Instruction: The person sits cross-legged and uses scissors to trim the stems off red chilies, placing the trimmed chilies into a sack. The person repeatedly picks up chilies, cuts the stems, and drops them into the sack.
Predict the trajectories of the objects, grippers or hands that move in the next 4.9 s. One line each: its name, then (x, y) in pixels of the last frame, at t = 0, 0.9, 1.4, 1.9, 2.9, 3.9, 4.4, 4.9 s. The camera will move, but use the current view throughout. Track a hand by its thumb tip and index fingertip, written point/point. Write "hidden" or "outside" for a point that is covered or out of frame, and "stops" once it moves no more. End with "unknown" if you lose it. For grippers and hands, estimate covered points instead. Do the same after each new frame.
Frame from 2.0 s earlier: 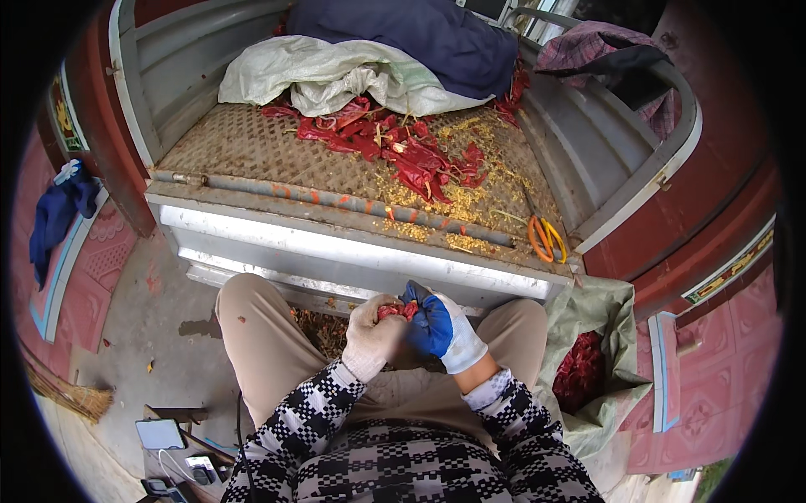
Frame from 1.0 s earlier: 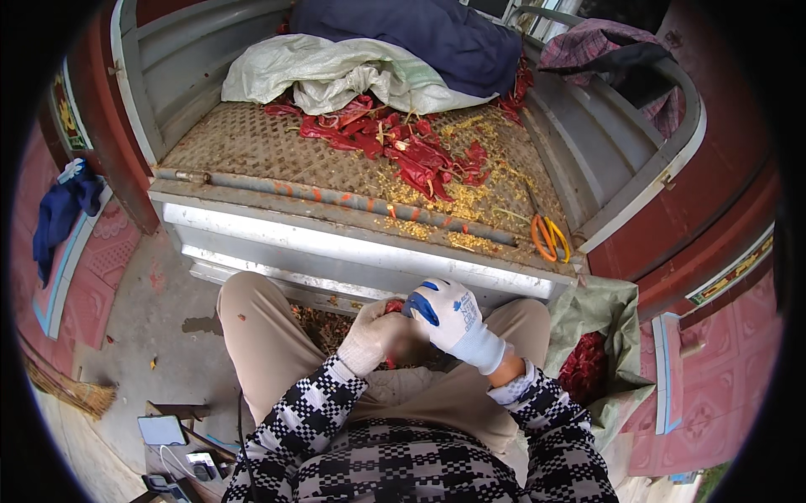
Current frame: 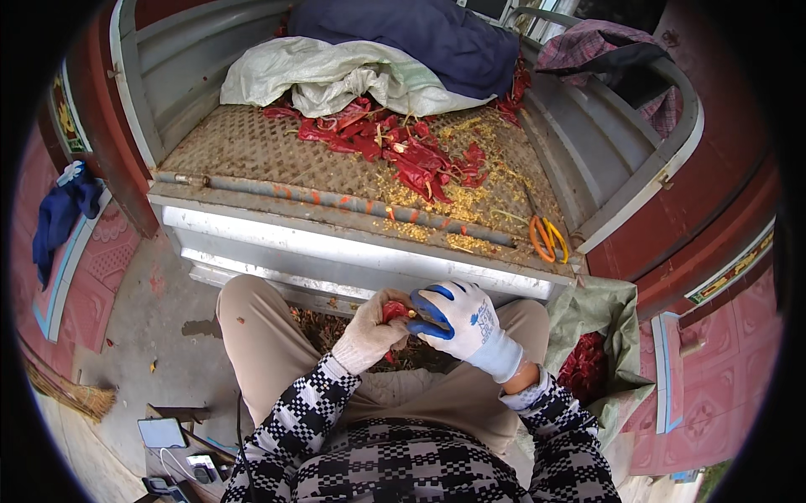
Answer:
bunch of dried red chilies: (394, 312) (403, 319) (405, 322) (399, 320) (375, 310) (389, 302) (401, 304) (401, 304)
left hand: (405, 324)/(409, 305) (421, 334)/(417, 319) (417, 335)/(416, 323) (417, 335)/(416, 320) (404, 325)/(393, 312) (415, 314)/(397, 296) (417, 318)/(418, 296) (413, 318)/(414, 297)
right hand: (416, 333)/(417, 299) (430, 337)/(424, 315) (423, 336)/(425, 320) (450, 313)/(449, 295) (464, 190)/(477, 181) (426, 308)/(416, 275) (427, 297)/(419, 283) (431, 274)/(419, 288)

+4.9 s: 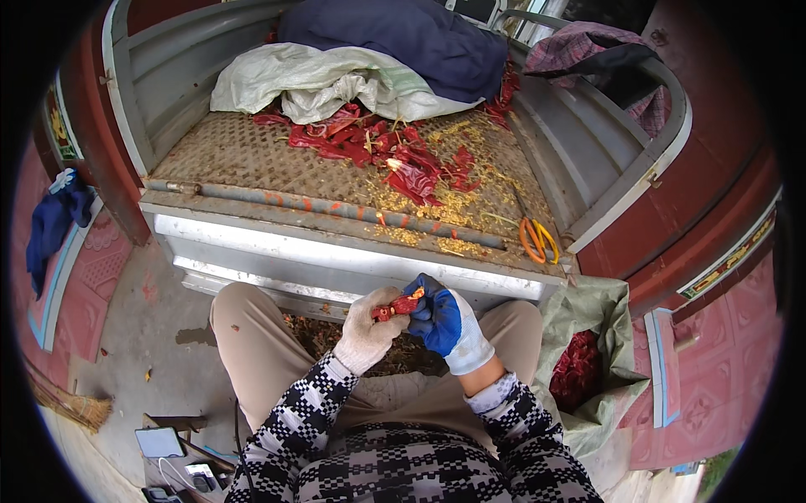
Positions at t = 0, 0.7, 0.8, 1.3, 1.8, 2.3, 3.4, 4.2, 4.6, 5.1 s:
bunch of dried red chilies: (394, 308) (387, 306) (390, 306) (498, 318) hidden hidden hidden hidden hidden hidden
bunch of dried red chilies: hidden hidden hidden hidden hidden hidden (389, 310) (400, 321) (382, 306) (372, 300)
left hand: (406, 322)/(407, 301) (396, 312)/(402, 296) (388, 306)/(404, 297) (446, 366)/(463, 325) (429, 350)/(437, 318) (409, 335)/(400, 295) (403, 322)/(407, 305) (408, 331)/(413, 326) (401, 322)/(398, 311) (394, 316)/(388, 311)
right hand: (423, 277)/(411, 292) (408, 330)/(424, 287) (385, 345)/(412, 288) (494, 340)/(518, 302) (491, 238)/(507, 208) (442, 197)/(453, 185) (405, 322)/(394, 295) (422, 289)/(410, 285) (441, 215)/(457, 206) (457, 206)/(463, 208)

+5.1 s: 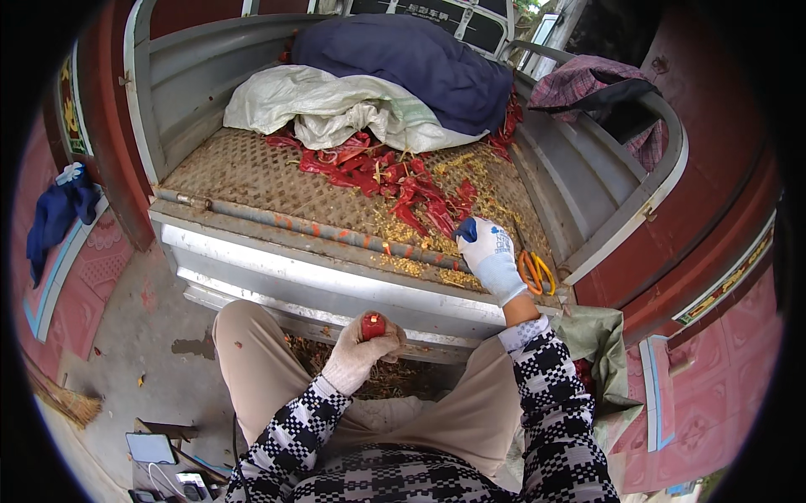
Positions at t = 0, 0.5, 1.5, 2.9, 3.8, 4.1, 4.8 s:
orange and yellow handled scissors: (534, 270) (534, 270) (526, 266) (455, 392) (442, 377) (415, 380) (438, 388)
bunch of dried red chilies: (373, 327) (381, 328) (382, 334) (375, 331) (360, 323) (356, 317) (356, 316)
left hand: (393, 343)/(388, 338) (400, 347)/(387, 331) (397, 351)/(400, 328) (385, 346)/(387, 319) (366, 340)/(372, 313) (371, 333)/(374, 314) (363, 329)/(373, 317)
right hand: (457, 238)/(462, 240) (407, 351)/(404, 344) (526, 280)/(543, 270) (499, 394)/(441, 440) (459, 389)/(435, 414) (445, 400)/(407, 408) (438, 420)/(441, 387)

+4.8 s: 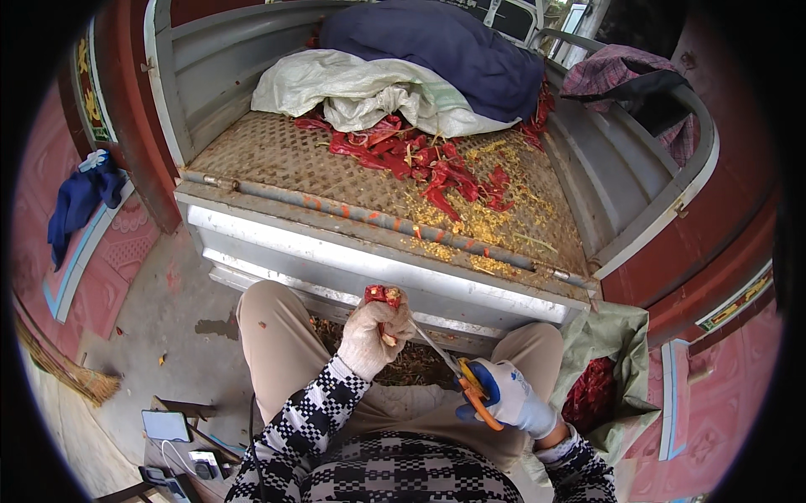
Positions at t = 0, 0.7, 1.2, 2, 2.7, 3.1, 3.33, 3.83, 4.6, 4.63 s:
orange and yellow handled scissors: (462, 376) (467, 334) (457, 346) (569, 254) stops
bunch of dried red chilies: (383, 298) (395, 307) (395, 311) (395, 310) (395, 316) (397, 309) (388, 306) (397, 308) (405, 327) (405, 327)
dried red chili: hidden hidden hidden hidden (466, 183) (485, 197) (439, 269) (411, 307) hidden hidden
left hand: (389, 312)/(400, 300) (403, 321)/(400, 320) (404, 323)/(400, 331) (413, 326)/(414, 318) (411, 331)/(412, 333) (411, 319)/(416, 315) (406, 314)/(411, 305) (407, 317)/(410, 304) (414, 339)/(427, 325) (413, 340)/(428, 325)
right hand: (459, 409)/(464, 375) (467, 373)/(488, 317) (459, 377)/(469, 338) (566, 262)/(578, 263) (466, 198)/(478, 185) (499, 196)/(492, 184) (447, 280)/(455, 254) (427, 334)/(432, 311) (440, 353)/(432, 316) (442, 355)/(433, 318)

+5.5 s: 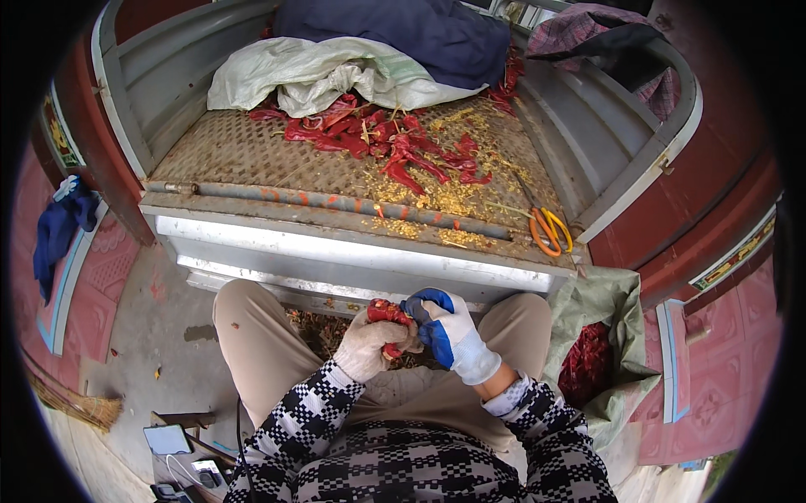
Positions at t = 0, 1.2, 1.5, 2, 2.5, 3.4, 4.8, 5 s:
orange and yellow handled scissors: (544, 224) (545, 221) (551, 236) (466, 361) (456, 362) (445, 331) (454, 364) (449, 346)
bunch of dried red chilies: (387, 314) (386, 306) (378, 302) (369, 295) (368, 300) (368, 300) (377, 310) (373, 308)
left hand: (401, 333)/(407, 323) (398, 323)/(399, 311) (392, 317)/(393, 306) (384, 311)/(388, 297) (382, 317)/(385, 298) (383, 324)/(384, 311) (388, 332)/(389, 319) (386, 334)/(390, 315)
right hand: (417, 302)/(406, 306) (551, 248)/(565, 222) (557, 251)/(565, 244) (490, 381)/(460, 370) (480, 377)/(442, 403) (457, 372)/(469, 314) (444, 387)/(444, 362) (446, 380)/(461, 337)

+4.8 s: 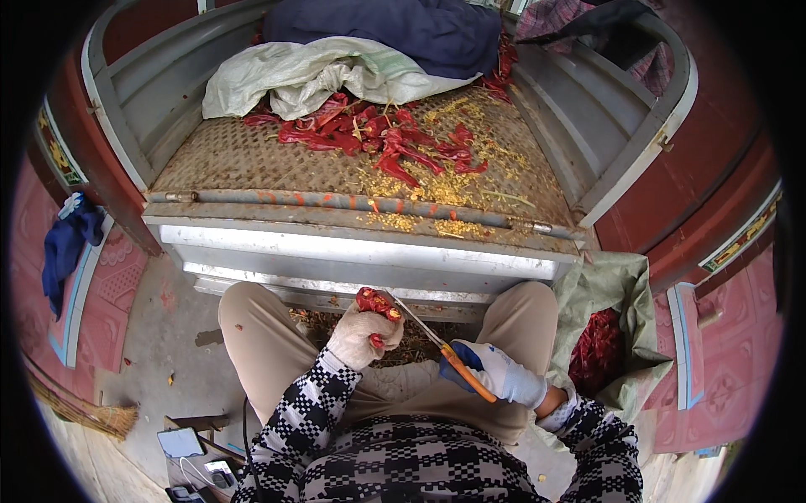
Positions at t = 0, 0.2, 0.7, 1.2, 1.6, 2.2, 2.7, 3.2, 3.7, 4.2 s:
orange and yellow handled scissors: (450, 355) (446, 337) (450, 342) (453, 351) (546, 232) (548, 211) stops
bunch of dried red chilies: (377, 304) (372, 302) (374, 308) (381, 308) (400, 318) (400, 314) (355, 293) (366, 297) (372, 299) (375, 298)
long dried red chili: hidden hidden hidden (425, 161) (425, 161) (423, 157) (436, 266) (377, 319) stops
left hand: (388, 326)/(389, 313) (387, 328)/(390, 309) (390, 332)/(394, 307) (394, 333)/(394, 314) (409, 329)/(406, 314) (409, 328)/(409, 313) (384, 309)/(383, 297) (388, 318)/(388, 292) (390, 325)/(399, 296) (399, 321)/(401, 311)
right hand: (447, 379)/(447, 355) (450, 373)/(464, 328) (452, 373)/(465, 328) (450, 374)/(462, 339) (539, 247)/(559, 242) (431, 176)/(451, 165) (477, 255)/(475, 245) (404, 301)/(394, 266) (403, 316)/(396, 291) (401, 310)/(399, 293)

